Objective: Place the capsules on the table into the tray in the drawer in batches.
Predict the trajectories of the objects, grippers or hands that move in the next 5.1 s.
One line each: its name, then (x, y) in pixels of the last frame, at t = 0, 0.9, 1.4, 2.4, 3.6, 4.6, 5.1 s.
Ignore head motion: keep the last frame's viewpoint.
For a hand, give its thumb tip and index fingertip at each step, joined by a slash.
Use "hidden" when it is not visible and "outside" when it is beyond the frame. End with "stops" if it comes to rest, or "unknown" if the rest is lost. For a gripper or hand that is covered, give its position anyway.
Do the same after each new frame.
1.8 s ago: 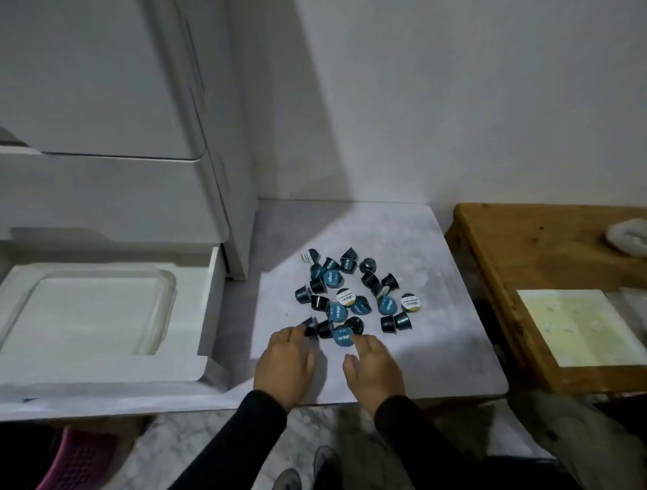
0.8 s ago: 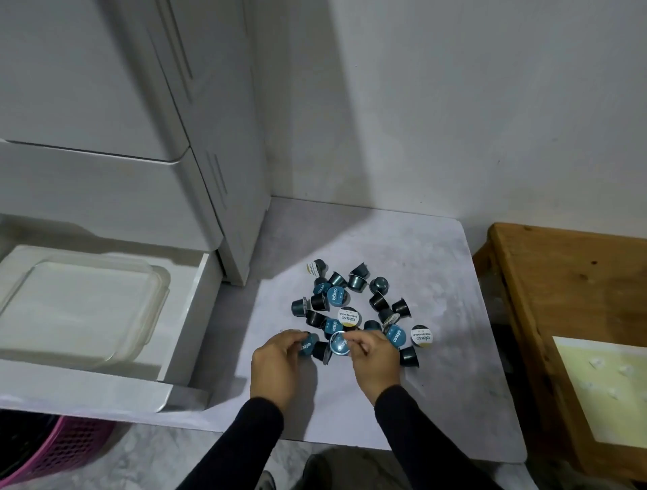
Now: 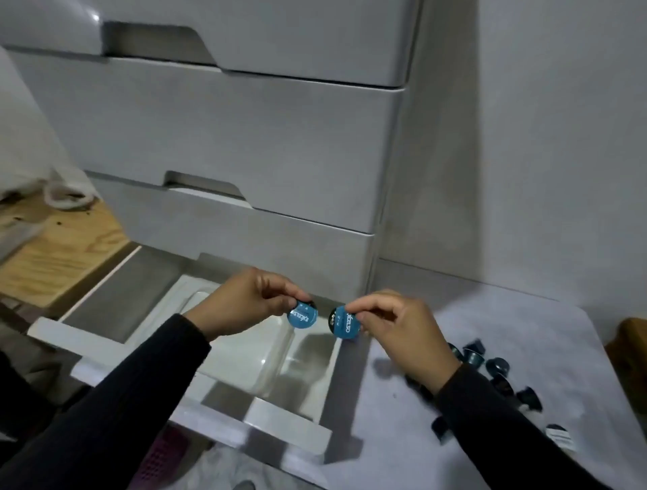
teal-lidded capsule: (302, 314) (156, 343) stops
teal-lidded capsule: (344, 322) (178, 345) (165, 349) hidden hidden (170, 352) (170, 352)
teal-lidded capsule: (442, 428) (442, 428) (442, 428) (442, 428) (434, 419) (331, 324) (191, 325)
teal-lidded capsule: (450, 410) (450, 410) (450, 410) (450, 410) (446, 406) (364, 322) (212, 320)
left hand: (295, 304)/(310, 301) (160, 324)/(165, 335) (152, 323)/(160, 334) (181, 309)/(191, 277) (447, 416)/(454, 415) (317, 317)/(327, 307) (189, 313)/(192, 313)
right hand: (359, 315)/(344, 311) (194, 337)/(183, 337) (177, 344)/(174, 338) (181, 316)/(204, 318) (456, 415)/(449, 404) (382, 323)/(374, 317) (225, 313)/(210, 311)

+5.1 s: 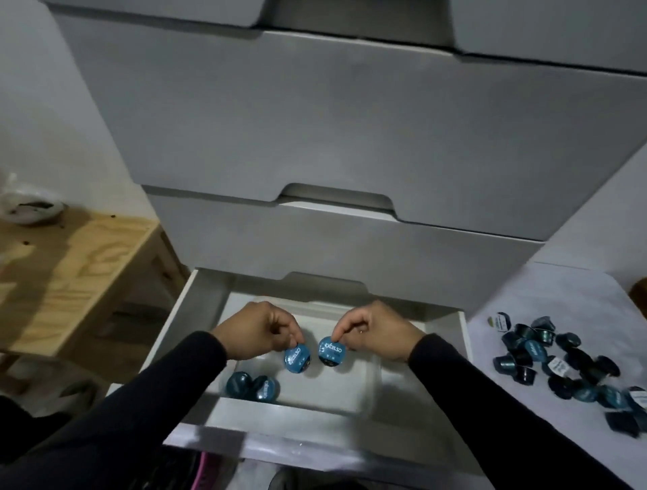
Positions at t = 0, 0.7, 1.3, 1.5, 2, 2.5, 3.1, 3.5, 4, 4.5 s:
teal-lidded capsule: (296, 358) (282, 391) stops
teal-lidded capsule: (332, 351) (307, 396) stops
white-lidded capsule: (504, 364) (504, 364) (504, 364) (504, 364) (504, 364) (504, 364) (509, 366) (519, 365) (520, 362) (552, 328)
teal-lidded capsule: (525, 375) (525, 375) (525, 375) (525, 375) (525, 375) (525, 375) (525, 375) (527, 377) (533, 371) (569, 329)
left hand: (292, 344)/(303, 346) (278, 372)/(290, 375) (292, 340)/(291, 330) (299, 337)/(294, 320) (411, 349)/(400, 315) (535, 360)/(520, 351) (515, 362)/(512, 365) (533, 370)/(540, 370) (505, 352)/(521, 352) (530, 316)/(554, 316)
right hand: (342, 340)/(332, 342) (319, 379)/(306, 379) (316, 349)/(318, 336) (325, 353)/(329, 350) (419, 357)/(421, 343) (555, 397)/(545, 380) (535, 382)/(525, 368) (535, 388)/(529, 381) (545, 370)/(541, 364) (579, 320)/(582, 318)

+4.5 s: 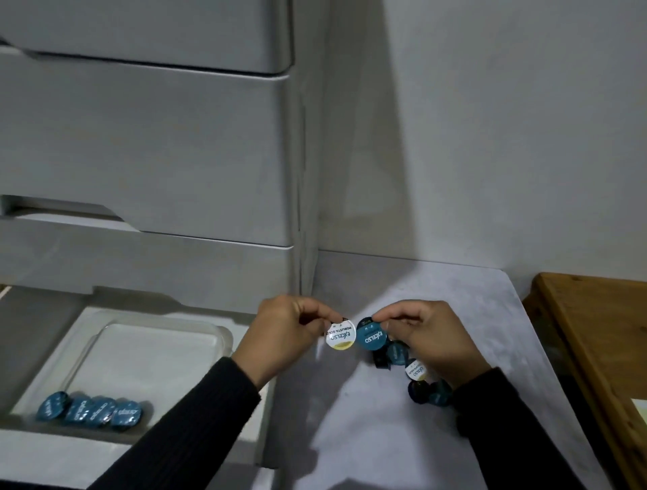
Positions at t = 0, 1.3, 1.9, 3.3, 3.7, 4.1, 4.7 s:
white-lidded capsule: (341, 334) (149, 419) stops
teal-lidded capsule: (371, 334) (173, 421) stops
teal-lidded capsule: (466, 426) (466, 426) (466, 426) (466, 426) (461, 423) (452, 436) (432, 423)
white-lidded capsule: (485, 424) (485, 424) (485, 424) (485, 424) (482, 421) (477, 431) (466, 408)
left hand: (325, 322)/(343, 321) (143, 401)/(154, 401) (144, 365)/(159, 346) (485, 442)/(474, 419) (485, 426)/(482, 424) (445, 425)/(456, 422) (421, 418)/(438, 416)
right hand: (383, 324)/(374, 322) (175, 389)/(170, 397) (150, 381)/(170, 369) (496, 438)/(497, 417) (493, 434)/(488, 419) (488, 429)/(477, 423) (478, 406)/(474, 402)

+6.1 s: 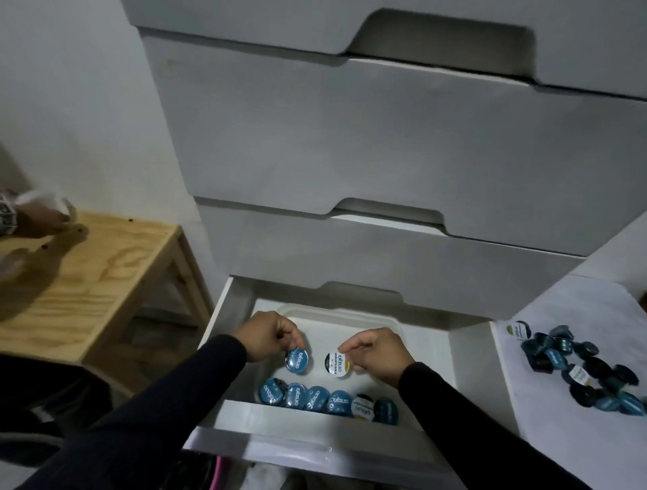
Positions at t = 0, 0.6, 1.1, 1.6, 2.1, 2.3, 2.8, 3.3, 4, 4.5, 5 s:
teal-lidded capsule: (297, 360) (281, 367) (278, 365) stops
white-lidded capsule: (338, 364) (306, 369) (297, 370) stops
teal-lidded capsule: (535, 363) (535, 363) (535, 363) (535, 363) (535, 363) (535, 363) (535, 363) (535, 363) (535, 365) (527, 382) (529, 391)
left hand: (291, 345)/(302, 350) (275, 343)/(287, 353) (278, 341)/(289, 344) (276, 353)/(284, 356) (291, 343)/(292, 318) (320, 341)/(313, 309) (470, 349)/(452, 314) (607, 382)/(588, 358) (544, 375)/(552, 366) (529, 385)/(540, 379) (531, 395)/(543, 390)
right hand: (350, 357)/(340, 354) (318, 364)/(309, 361) (310, 367)/(300, 362) (309, 369)/(303, 365) (313, 362)/(318, 353) (333, 364)/(335, 348) (474, 362)/(469, 346) (603, 400)/(595, 383) (583, 412)/(580, 405) (575, 404)/(571, 396) (579, 395)/(575, 391)

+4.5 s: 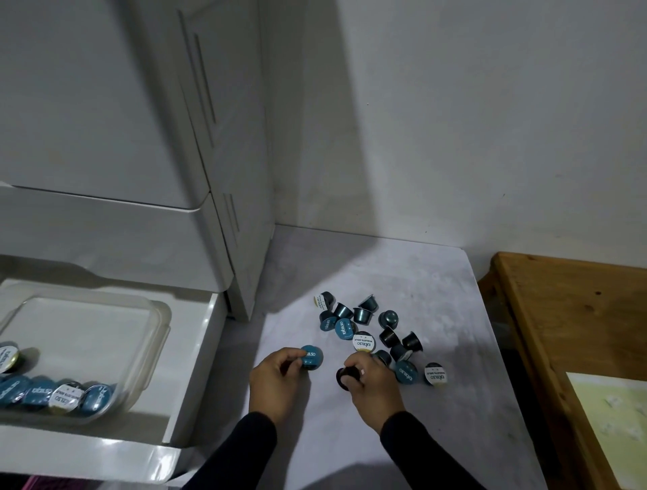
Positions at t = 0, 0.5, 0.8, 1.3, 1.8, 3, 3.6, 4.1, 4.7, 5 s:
teal-lidded capsule: (311, 357) (309, 367) (314, 376) (311, 330) (91, 321) (23, 363) hidden hidden (26, 364) (26, 364)
teal-lidded capsule: (348, 378) (352, 368) (353, 372) (345, 318) (161, 322) (56, 364) (59, 368) stops
left hand: (298, 361)/(307, 354) (295, 371)/(304, 365) (299, 376)/(311, 370) (295, 334)/(302, 323) (75, 314)/(82, 307) (20, 345)/(31, 347) (15, 329)/(41, 320) (5, 331)/(14, 284) (276, 377)/(279, 358) (380, 382)/(386, 359)
right hand: (348, 378)/(344, 370) (343, 369)/(347, 364) (353, 372)/(351, 357) (353, 319)/(353, 305) (178, 320)/(166, 304) (70, 357)/(48, 353) (43, 331)/(67, 318) (24, 354)/(54, 332) (293, 349)/(307, 337) (405, 376)/(409, 360)

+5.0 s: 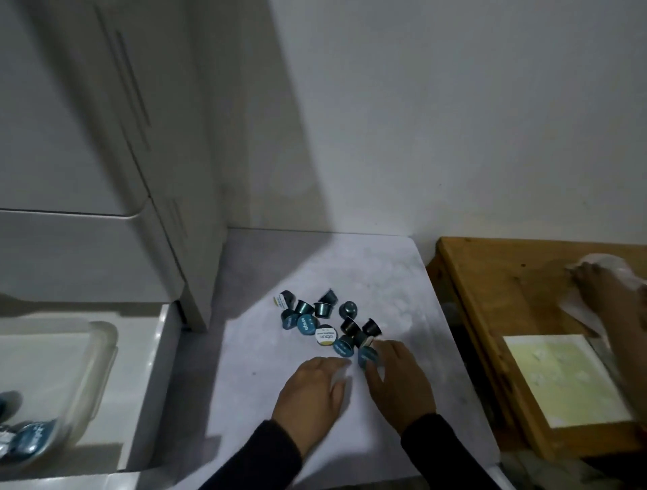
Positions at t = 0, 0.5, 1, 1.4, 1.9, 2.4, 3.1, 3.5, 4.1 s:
teal-lidded capsule: (368, 356) (373, 361) (370, 370) (331, 329) (30, 340) outside (8, 409) (4, 409) hidden
white-lidded capsule: (391, 356) (387, 357) (383, 365) (350, 316) (86, 327) (28, 378) (35, 406) (35, 410) hidden
left hand: (345, 369)/(349, 346) (369, 360)/(377, 348) (352, 370)/(377, 361) (314, 319)/(336, 314) (15, 324)/(22, 324) outside (4, 385)/(20, 391) outside/(22, 364) outside
right hand: (368, 360)/(370, 345) (387, 364)/(380, 350) (393, 360)/(383, 355) (364, 313)/(354, 308) (125, 314)/(88, 312) (54, 357)/(26, 366) (52, 368)/(42, 380) (23, 383)/(41, 360) (13, 383)/(54, 350)

